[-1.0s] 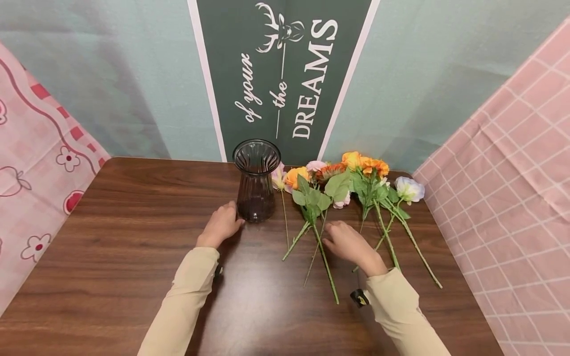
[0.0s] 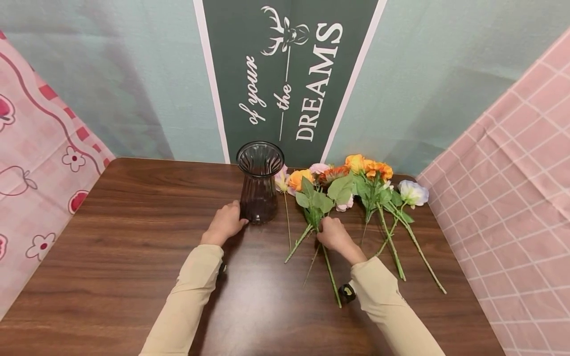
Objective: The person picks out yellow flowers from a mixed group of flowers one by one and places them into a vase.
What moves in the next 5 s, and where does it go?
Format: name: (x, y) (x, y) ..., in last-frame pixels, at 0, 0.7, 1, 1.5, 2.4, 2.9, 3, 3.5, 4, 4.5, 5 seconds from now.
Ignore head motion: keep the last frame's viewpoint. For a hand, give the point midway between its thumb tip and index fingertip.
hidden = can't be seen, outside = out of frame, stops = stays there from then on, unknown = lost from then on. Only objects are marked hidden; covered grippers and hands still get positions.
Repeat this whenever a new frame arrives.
yellow-orange rose with leafy stem: (313, 213) (314, 213) (316, 212) (320, 206) (336, 197) (345, 197) (346, 197) (351, 190) (356, 181) (361, 160) (361, 139)
right hand: (330, 237) (329, 237) (331, 237) (333, 233) (338, 219) (343, 216) (343, 216) (349, 210) (352, 197) (349, 176) (348, 152)

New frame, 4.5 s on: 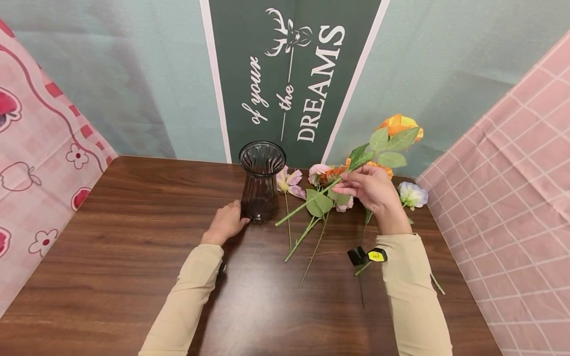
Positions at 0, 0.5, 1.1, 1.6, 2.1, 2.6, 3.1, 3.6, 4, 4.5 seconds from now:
yellow-orange rose with leafy stem: (362, 160) (363, 139) (364, 114) (350, 107) (328, 117) (308, 132) (284, 149) stops
right hand: (350, 176) (349, 151) (343, 119) (328, 117) (308, 132) (293, 153) (296, 159) (297, 166) (310, 184) (329, 209)

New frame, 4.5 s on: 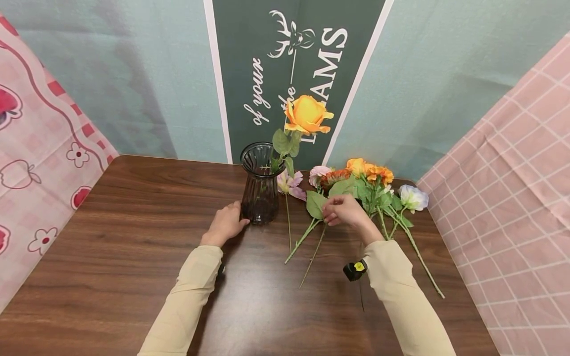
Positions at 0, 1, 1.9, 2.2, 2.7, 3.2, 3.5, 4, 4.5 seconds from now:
dark orange sunflower: (331, 206) (331, 206) (330, 209) (331, 210) (332, 210) (333, 209) (336, 208) (340, 203) (348, 197)
right hand: (330, 209) (332, 228) (328, 229) (329, 228) (330, 228) (334, 225) (336, 224) (338, 220) (346, 213)

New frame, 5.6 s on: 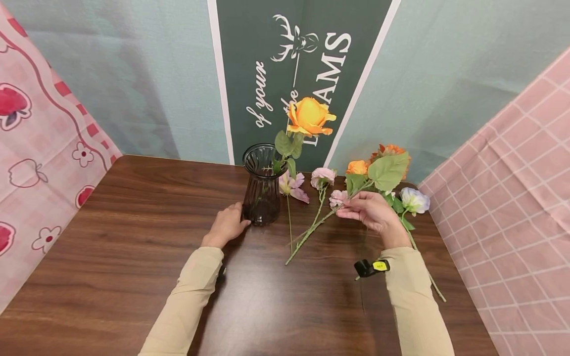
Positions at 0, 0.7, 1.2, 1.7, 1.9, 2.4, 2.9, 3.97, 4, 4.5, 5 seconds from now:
dark orange sunflower: (358, 192) (367, 177) (369, 166) (370, 158) (372, 153) (371, 145) (370, 140) (356, 134) (355, 134) (348, 135) (335, 136)
right hand: (355, 204) (363, 186) (365, 172) (365, 163) (366, 158) (360, 150) (358, 144) (332, 147) (331, 148) (325, 150) (316, 152)

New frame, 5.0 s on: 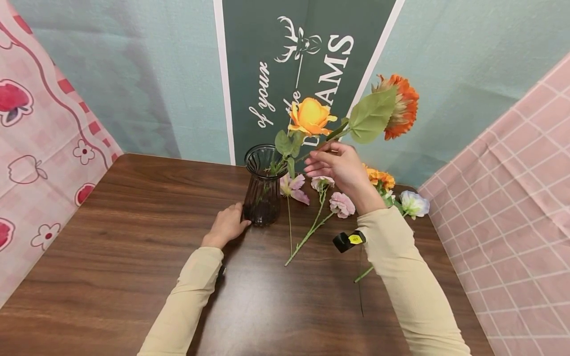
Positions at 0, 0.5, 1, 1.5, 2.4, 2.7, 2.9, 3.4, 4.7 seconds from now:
dark orange sunflower: (337, 137) (325, 139) (316, 144) stops
orange poppy with thin stem: (379, 188) (379, 188) (379, 188) (379, 188) (379, 188) (379, 188) (379, 188) (379, 188) (368, 219)
right hand: (318, 152) (307, 156) (303, 164) (312, 170) (342, 192) (355, 205) (362, 214) (376, 237) (370, 238)

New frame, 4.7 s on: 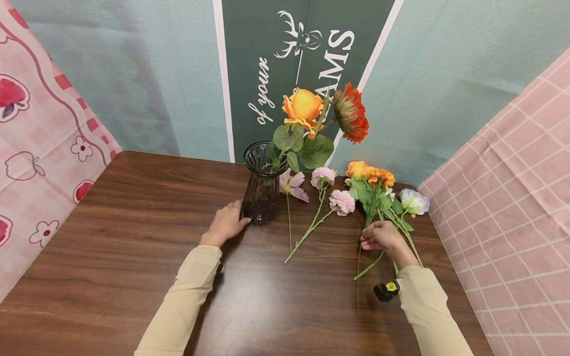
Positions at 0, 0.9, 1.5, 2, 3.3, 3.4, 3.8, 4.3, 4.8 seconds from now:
orange poppy with thin stem: (368, 219) (369, 215) (368, 212) (365, 207) (363, 202) (363, 202) (364, 200) (366, 198) (369, 188)
right hand: (370, 236) (368, 228) (366, 222) (364, 218) (360, 211) (360, 211) (359, 210) (360, 206) (362, 198)

